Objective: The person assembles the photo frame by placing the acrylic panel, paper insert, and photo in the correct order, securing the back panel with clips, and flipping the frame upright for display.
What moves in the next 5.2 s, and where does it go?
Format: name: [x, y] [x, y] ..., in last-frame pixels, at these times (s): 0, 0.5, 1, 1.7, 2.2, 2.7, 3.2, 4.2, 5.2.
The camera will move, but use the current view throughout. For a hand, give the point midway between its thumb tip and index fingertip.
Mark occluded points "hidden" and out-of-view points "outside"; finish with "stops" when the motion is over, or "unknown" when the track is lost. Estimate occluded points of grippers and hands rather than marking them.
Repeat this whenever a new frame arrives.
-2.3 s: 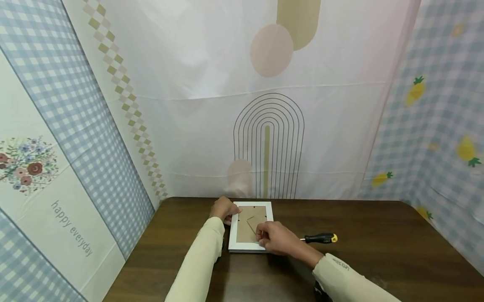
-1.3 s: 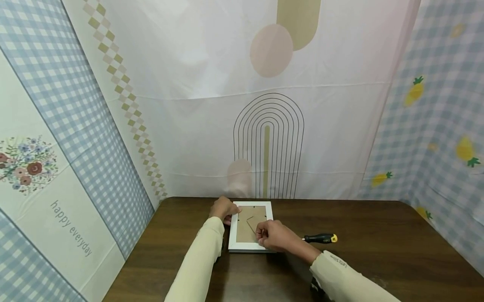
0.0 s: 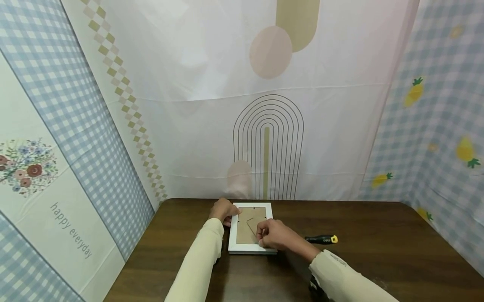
black and yellow screwdriver: [309, 239] [309, 239] [309, 239] [309, 239] [309, 239] [309, 239] [309, 239] [329, 238] [330, 244]
right hand: [263, 242] [262, 238] [262, 240] [263, 239] [264, 237] [264, 235] [265, 240] [288, 215] [307, 208]

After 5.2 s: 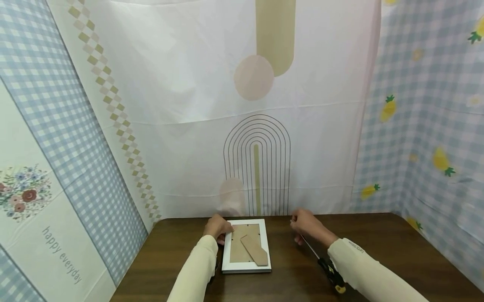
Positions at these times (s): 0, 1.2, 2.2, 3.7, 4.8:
black and yellow screwdriver: [321, 261] [318, 274] stops
right hand: [297, 224] [307, 229] [312, 235] [310, 235] [291, 224]

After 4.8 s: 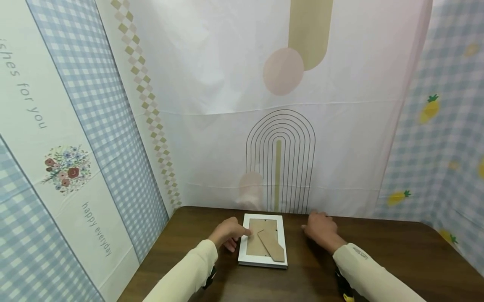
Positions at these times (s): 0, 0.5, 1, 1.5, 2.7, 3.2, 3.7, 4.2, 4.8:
left hand: [247, 231] [247, 239] [247, 243] [247, 249] [244, 244] [244, 244] [244, 242] [253, 251] [255, 251]
right hand: [309, 223] [290, 219] [279, 222] [274, 221] [271, 225] stops

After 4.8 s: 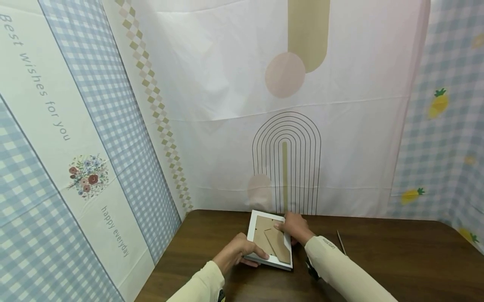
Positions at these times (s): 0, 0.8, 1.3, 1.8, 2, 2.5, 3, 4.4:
left hand: [265, 251] [259, 242] [259, 240] stops
right hand: [282, 226] [280, 221] [274, 210] [259, 203] stops

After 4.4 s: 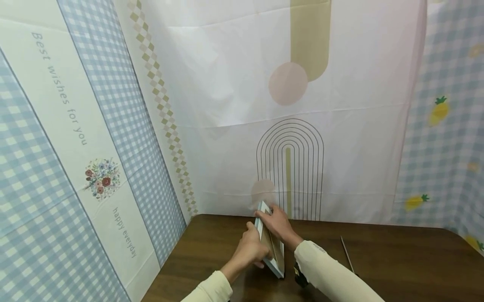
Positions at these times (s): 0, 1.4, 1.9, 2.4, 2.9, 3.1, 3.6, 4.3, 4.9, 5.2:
white photo frame: [269, 239] [272, 239] [273, 239] [275, 240] [277, 241] [278, 241] [281, 241] [284, 240] stops
left hand: [263, 240] [268, 240] [270, 241] [270, 236] [277, 240] [282, 248] [288, 258] [291, 261] [291, 265] [292, 267]
right hand: [262, 211] [268, 209] [270, 209] [273, 211] [276, 210] [277, 210] [283, 210] [290, 212] [291, 216] [291, 217]

